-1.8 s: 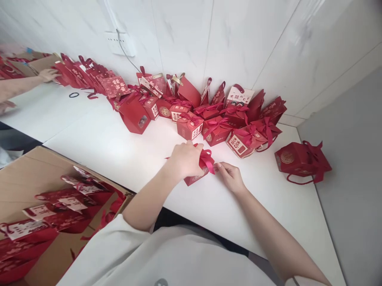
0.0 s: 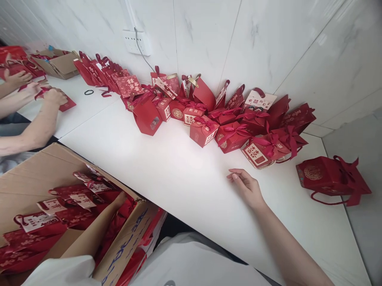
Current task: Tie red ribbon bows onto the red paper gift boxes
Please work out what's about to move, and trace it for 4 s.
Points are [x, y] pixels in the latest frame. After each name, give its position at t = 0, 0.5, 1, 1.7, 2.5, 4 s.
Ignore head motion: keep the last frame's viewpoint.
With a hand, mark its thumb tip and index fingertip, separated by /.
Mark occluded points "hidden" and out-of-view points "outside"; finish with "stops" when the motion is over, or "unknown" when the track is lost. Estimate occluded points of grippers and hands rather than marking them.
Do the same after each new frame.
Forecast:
small red gift box with white label and ribbon bow: [204, 131] [204, 131] [204, 131] [207, 128] [206, 146] [239, 164]
right hand: [234, 175]/[230, 171] [236, 175]/[232, 172] [234, 173]/[229, 172] [232, 171]/[226, 171] [231, 171]/[226, 172] [256, 162]/[244, 157]

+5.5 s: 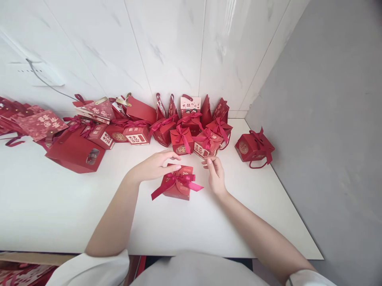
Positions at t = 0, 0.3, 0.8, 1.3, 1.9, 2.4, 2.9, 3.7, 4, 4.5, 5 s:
small red gift box with white label and ribbon bow: [177, 183] [177, 186] [187, 175] [188, 176] [189, 173] [188, 173] [188, 174] [187, 176] [187, 176] [189, 179] [189, 180]
left hand: [180, 167]/[181, 163] [179, 179]/[176, 174] [188, 171]/[183, 164] [188, 172]/[184, 165] [183, 167]/[183, 164] [188, 170]/[183, 169] [188, 170]/[183, 172] [177, 165]/[177, 164] [187, 179]/[183, 172] [187, 182]/[189, 179] [187, 183]/[189, 179]
right hand: [210, 160]/[205, 161] [208, 175]/[204, 185] [179, 188]/[175, 206] [178, 191]/[172, 202] [188, 180]/[183, 194] [180, 190]/[181, 199] [177, 199]/[175, 206] [207, 169]/[204, 166] [199, 176]/[201, 175] [204, 166]/[198, 169] [198, 173]/[197, 181]

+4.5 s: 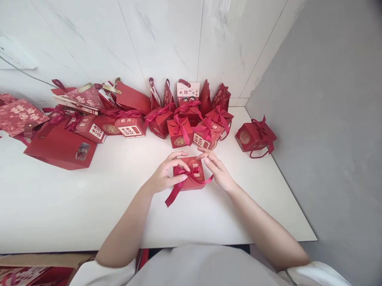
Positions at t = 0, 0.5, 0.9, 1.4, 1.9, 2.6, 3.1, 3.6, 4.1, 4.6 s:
left hand: [187, 176]/[189, 172] [188, 176]/[189, 173] [187, 177]/[188, 173] [187, 177]/[187, 174] [187, 177]/[187, 174] [188, 176]/[187, 175] [188, 176]/[187, 175] [187, 176]/[178, 175] [182, 170]/[179, 177] [185, 177]/[175, 182]
right hand: [205, 158]/[198, 162] [199, 166]/[198, 174] [201, 164]/[199, 172] [202, 164]/[198, 172] [202, 165]/[197, 174] [200, 174]/[191, 177] [197, 170]/[194, 179] [198, 171]/[200, 178] [197, 171]/[202, 179] [196, 176]/[202, 181]

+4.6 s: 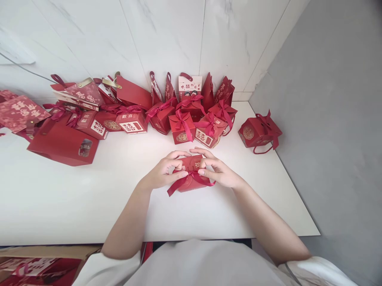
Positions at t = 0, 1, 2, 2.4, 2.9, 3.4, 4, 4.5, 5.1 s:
left hand: [187, 173]/[177, 177] [180, 165]/[173, 171] [195, 173]/[191, 173] [187, 166]/[188, 166] [182, 168]/[182, 168] [180, 167]/[184, 167] [182, 166]/[185, 167] [182, 168]/[186, 172] [188, 171]/[172, 176]
right hand: [199, 172]/[205, 177] [203, 165]/[207, 173] [197, 159]/[203, 167] [207, 154]/[202, 160] [207, 155]/[205, 162] [203, 167]/[204, 176] [202, 169]/[204, 177] [202, 169]/[203, 178] [203, 172]/[206, 183]

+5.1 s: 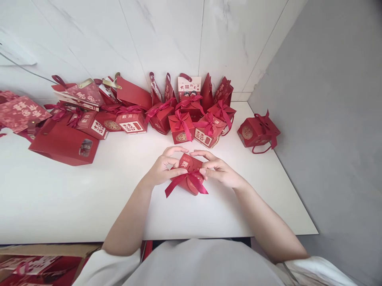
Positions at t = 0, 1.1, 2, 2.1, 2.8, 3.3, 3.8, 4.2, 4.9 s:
small red gift box with white label and ribbon bow: [190, 175] [192, 171] [183, 166] [184, 166] [185, 169] [190, 173] stops
left hand: [187, 170]/[171, 175] [191, 172]/[184, 173] [185, 164]/[175, 166] [185, 165]/[175, 166] [187, 168]/[174, 169] [188, 172]/[177, 172] [190, 174]/[179, 173] [191, 176]/[190, 171] [191, 175]/[189, 174]
right hand: [201, 171]/[205, 182] [181, 190]/[172, 192] [200, 165]/[200, 165] [197, 166]/[200, 172] [203, 167]/[211, 175] [208, 155]/[205, 166] [205, 157]/[202, 165] [204, 162]/[205, 171] [200, 171]/[200, 178]

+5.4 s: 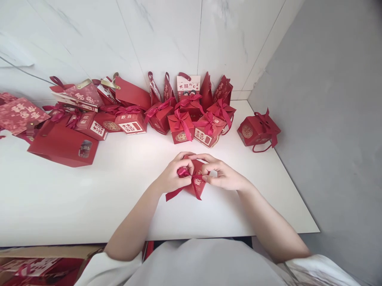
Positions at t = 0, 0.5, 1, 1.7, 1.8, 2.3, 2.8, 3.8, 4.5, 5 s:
small red gift box with white label and ribbon bow: [193, 177] [196, 181] [198, 181] [195, 182] [194, 182] [195, 172] [189, 156] [194, 150] [190, 149] [189, 163]
left hand: [190, 179]/[190, 176] [190, 182]/[191, 179] [198, 179]/[192, 178] [185, 179]/[185, 174] [182, 176]/[183, 173] [182, 191]/[189, 158] [183, 173]/[178, 141] [179, 156]/[181, 138] [175, 155]/[179, 140] [172, 152]/[181, 147]
right hand: [202, 177]/[206, 184] [199, 165]/[200, 176] [207, 149]/[200, 167] [211, 152]/[199, 160] [211, 157]/[199, 158] [206, 161]/[199, 156] [214, 161]/[206, 137] [202, 158]/[207, 140] [200, 161]/[202, 141] [190, 179]/[200, 143]

